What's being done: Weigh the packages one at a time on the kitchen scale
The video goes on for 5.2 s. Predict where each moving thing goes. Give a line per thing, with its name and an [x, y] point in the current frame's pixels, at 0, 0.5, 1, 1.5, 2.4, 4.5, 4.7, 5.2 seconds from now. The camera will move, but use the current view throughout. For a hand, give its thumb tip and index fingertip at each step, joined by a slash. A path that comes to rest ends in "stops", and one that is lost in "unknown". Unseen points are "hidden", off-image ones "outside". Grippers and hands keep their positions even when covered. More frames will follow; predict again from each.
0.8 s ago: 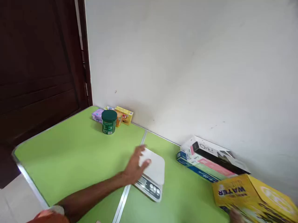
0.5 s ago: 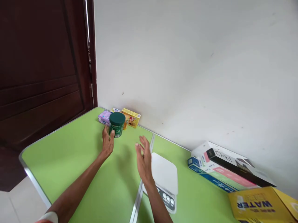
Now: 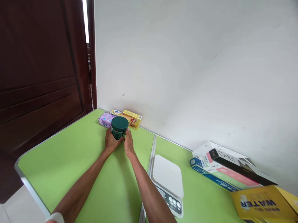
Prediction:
green round tub: [119, 128] [166, 152] [177, 162] [171, 163] [171, 160] [243, 192] stops
purple soft pack: [106, 120] [106, 120] [106, 120] [106, 120] [106, 120] [106, 120] [108, 119] [108, 126]
left hand: [123, 137]/[113, 127] [169, 169]/[156, 150] [181, 181]/[167, 159] [144, 154]/[140, 147] [181, 182]/[167, 148] [118, 130]/[100, 119] [114, 127]/[97, 116] [111, 135]/[97, 123]
right hand: [129, 128]/[122, 126] [180, 168]/[173, 156] [194, 180]/[184, 168] [207, 195]/[197, 184] [187, 189]/[195, 176] [200, 188]/[199, 174] [124, 148]/[124, 142] [118, 139]/[119, 136]

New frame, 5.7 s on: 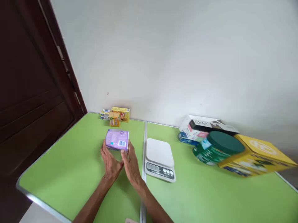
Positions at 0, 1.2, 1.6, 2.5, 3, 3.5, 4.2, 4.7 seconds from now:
purple soft pack: [117, 140] [160, 149] [160, 149] [253, 187] [254, 184] [256, 180] stops
orange tissue pack: [114, 119] [114, 119] [114, 119] [114, 119] [114, 119] [114, 119] [116, 118] [114, 130]
left hand: [125, 153]/[106, 140] [134, 141]/[130, 136] [141, 146]/[134, 136] outside/[226, 176] outside/[233, 177] [115, 126]/[104, 125] [114, 120]/[113, 118] [112, 134]/[110, 131]
right hand: [122, 150]/[126, 139] [193, 157]/[184, 152] [190, 158]/[184, 151] outside/[277, 193] unknown

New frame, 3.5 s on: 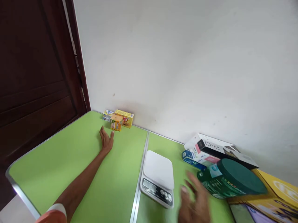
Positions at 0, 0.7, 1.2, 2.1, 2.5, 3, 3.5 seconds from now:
orange tissue pack: [116, 122] [118, 121] [113, 133] [163, 160] [162, 161] [158, 160] [158, 160]
left hand: [114, 129]/[104, 125] [115, 122]/[114, 119] [110, 138]/[109, 133] [163, 172]/[153, 152] [160, 172]/[153, 152] [133, 152]/[131, 143] [133, 153]/[131, 144]
right hand: [185, 188]/[191, 172] [118, 124]/[123, 121] [114, 138]/[116, 133] [167, 169]/[165, 160] [166, 169]/[163, 160] [192, 181]/[189, 175] [192, 181]/[187, 174]

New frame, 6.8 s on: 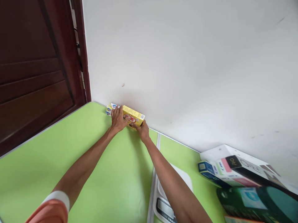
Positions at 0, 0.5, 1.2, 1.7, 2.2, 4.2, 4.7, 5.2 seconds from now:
yellow snack box with red logo: [132, 117] [168, 157] [192, 189] [181, 180] outside stops
left hand: [128, 118]/[123, 107] [158, 165]/[147, 136] [177, 195]/[168, 163] [162, 180]/[153, 157] [144, 163]/[135, 149] [160, 187]/[151, 161] [121, 119]/[103, 110] [119, 114]/[106, 106]
right hand: [131, 123]/[137, 121] [170, 167]/[169, 154] [204, 211]/[203, 192] outside/[209, 193] outside/[207, 199] unknown

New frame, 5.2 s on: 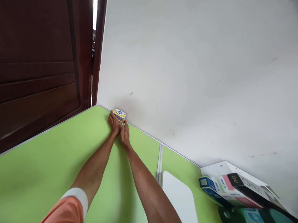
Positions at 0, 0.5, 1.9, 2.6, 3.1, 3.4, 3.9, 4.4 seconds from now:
white and yellow soap pack: [120, 116] [118, 128] [124, 192] [188, 206] [185, 202] [185, 202] [185, 202] [189, 200]
left hand: [123, 119]/[111, 111] [118, 132]/[111, 123] [114, 203]/[119, 179] outside/[181, 195] [161, 179]/[152, 166] [156, 179]/[147, 171] [168, 193]/[154, 169] [193, 207]/[173, 177]
right hand: [123, 123]/[124, 120] [119, 134]/[123, 129] unknown

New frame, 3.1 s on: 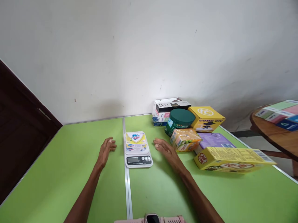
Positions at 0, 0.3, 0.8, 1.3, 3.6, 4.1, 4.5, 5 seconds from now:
yellow snack box with red logo: [233, 160] [233, 160] [233, 160] [233, 160] outside [141, 140] stops
white and yellow soap pack: [136, 142] [136, 142] [136, 142] [135, 139] hidden [194, 159] stops
left hand: [114, 140]/[114, 138] [114, 143]/[114, 143] [118, 144]/[114, 138] [131, 141]/[126, 134] [247, 172]/[253, 152] [129, 140]/[129, 128] [117, 139]/[116, 131] [111, 143]/[112, 137]
right hand: [154, 145]/[153, 139] [154, 145]/[154, 143] [155, 144]/[153, 140] [141, 146]/[142, 136] outside [156, 144]/[153, 135] unknown

